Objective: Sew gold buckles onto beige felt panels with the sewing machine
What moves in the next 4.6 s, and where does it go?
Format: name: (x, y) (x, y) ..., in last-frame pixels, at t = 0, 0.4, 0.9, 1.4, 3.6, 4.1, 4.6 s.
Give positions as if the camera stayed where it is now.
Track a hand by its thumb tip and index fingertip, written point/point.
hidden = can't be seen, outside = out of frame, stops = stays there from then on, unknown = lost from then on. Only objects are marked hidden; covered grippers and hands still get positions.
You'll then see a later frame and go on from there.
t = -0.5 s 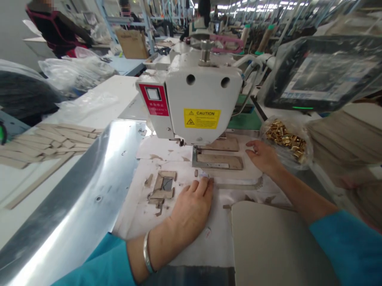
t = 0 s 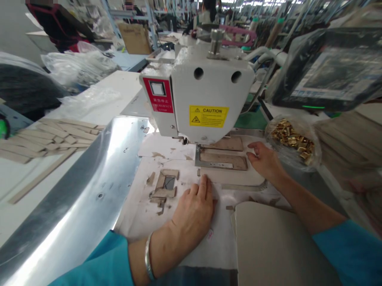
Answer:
left hand: (209, 199)/(209, 181) (207, 195)/(209, 183) (207, 194)/(213, 181) (207, 194)/(214, 182) (190, 190)/(192, 186) unknown
right hand: (250, 153)/(248, 148) (259, 168)/(253, 164) (266, 197)/(254, 182) (261, 181)/(258, 176) unknown

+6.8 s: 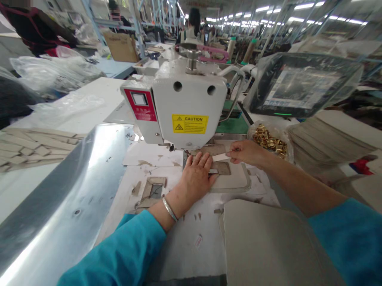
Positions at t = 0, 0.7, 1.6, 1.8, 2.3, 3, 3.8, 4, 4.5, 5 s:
beige felt panel: (223, 168) (223, 168) (223, 168) (223, 168) (223, 168) (205, 168) (186, 164) (194, 164) (216, 164) (219, 163)
narrow beige strip: (217, 158) (218, 159) (212, 159) (215, 159) (216, 160) (201, 159) (185, 155) (193, 155) (212, 156) (213, 156)
gold buckle: (232, 154) (233, 158) (230, 164) (230, 161) (231, 161) (216, 159) (210, 157) (209, 157) (227, 156) (229, 157)
left hand: (216, 174)/(212, 158) (216, 174)/(212, 158) (225, 173)/(229, 162) (214, 174)/(210, 163) (203, 174)/(201, 165) (188, 174)/(186, 166) (172, 169)/(171, 161) (179, 171)/(180, 163) (193, 178)/(198, 167) (196, 186)/(204, 178)
right hand: (225, 156)/(232, 157) (227, 158)/(232, 157) (226, 160)/(230, 160) (226, 160)/(231, 161) (228, 159)/(232, 161) (215, 159)/(219, 162) unknown

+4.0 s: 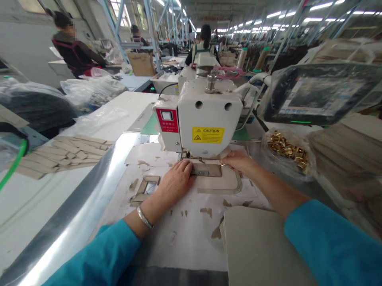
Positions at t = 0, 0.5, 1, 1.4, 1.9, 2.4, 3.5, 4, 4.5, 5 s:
beige felt panel: (210, 171) (232, 171) (237, 171) (250, 174) (289, 185) outside stops
beige felt panel: (266, 248) (266, 248) (266, 248) (266, 248) (266, 248) (293, 275) (237, 179) (232, 176) stops
stack of beige felt panels: (266, 251) (266, 251) (266, 251) (266, 251) (266, 251) outside (230, 262) stops
narrow beige strip: (207, 161) (226, 163) (227, 163) (239, 164) hidden hidden hidden hidden hidden hidden
gold buckle: (223, 164) (242, 164) (244, 164) (263, 161) hidden hidden hidden hidden hidden hidden
left hand: (194, 176)/(195, 169) (208, 184)/(212, 174) (212, 192)/(219, 185) (246, 226)/(244, 216) (274, 234)/(269, 215) (258, 229)/(259, 233) (225, 215)/(223, 203) (225, 222)/(217, 195) (226, 221)/(216, 194) (226, 218)/(220, 196)
right hand: (221, 163)/(226, 163) (240, 162)/(244, 166) (242, 165)/(246, 166) (262, 163)/(264, 163) unknown

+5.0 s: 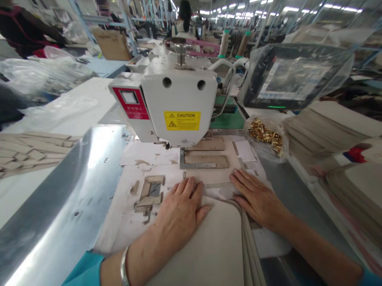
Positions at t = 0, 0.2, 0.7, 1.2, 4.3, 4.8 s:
narrow beige strip: hidden hidden hidden hidden (126, 157) (210, 162)
gold buckle: hidden hidden hidden hidden (242, 160) (230, 168)
left hand: (208, 206)/(203, 185) (209, 205)/(204, 186) (215, 204)/(210, 181) (212, 203)/(207, 182) (119, 164)/(124, 157) (216, 176)/(217, 174)
right hand: (237, 197)/(230, 179) (238, 195)/(231, 178) (231, 196)/(221, 182) (242, 183)/(234, 177) (244, 159)/(242, 154) (231, 168)/(223, 165)

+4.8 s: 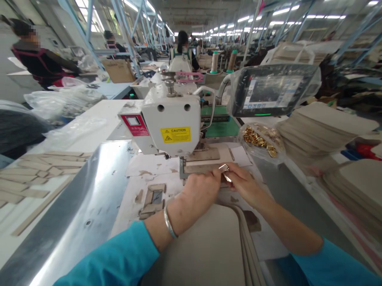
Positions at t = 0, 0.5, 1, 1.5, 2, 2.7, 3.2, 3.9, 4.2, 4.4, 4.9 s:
narrow beige strip: (206, 168) (213, 168) (211, 161) (212, 162) (210, 161) (209, 159) (208, 159) (208, 160) (208, 161) (210, 162) (211, 161)
gold buckle: (225, 172) (223, 166) (222, 163) (222, 160) (220, 157) hidden hidden hidden hidden hidden hidden
left hand: (212, 181)/(214, 179) (218, 182)/(214, 163) (213, 177)/(208, 160) (213, 174)/(209, 160) (210, 176)/(211, 163) (215, 178)/(206, 163) stops
right hand: (226, 173)/(219, 170) (219, 166)/(224, 172) (215, 158)/(220, 163) (216, 161)/(223, 159) (217, 159)/(220, 161) (215, 157)/(222, 160) (214, 157)/(222, 159) (214, 158)/(221, 160) (213, 157)/(220, 159) (215, 159)/(222, 161) (217, 162)/(228, 162)

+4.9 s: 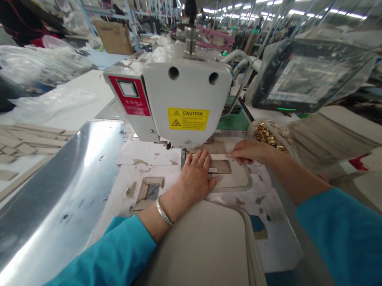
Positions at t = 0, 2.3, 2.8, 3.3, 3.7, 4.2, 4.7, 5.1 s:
left hand: (219, 177)/(210, 156) (221, 176)/(217, 158) (216, 179)/(203, 159) (216, 173)/(200, 160) (200, 181)/(196, 165) (198, 168)/(190, 162) (192, 167)/(189, 162) (212, 173)/(212, 163)

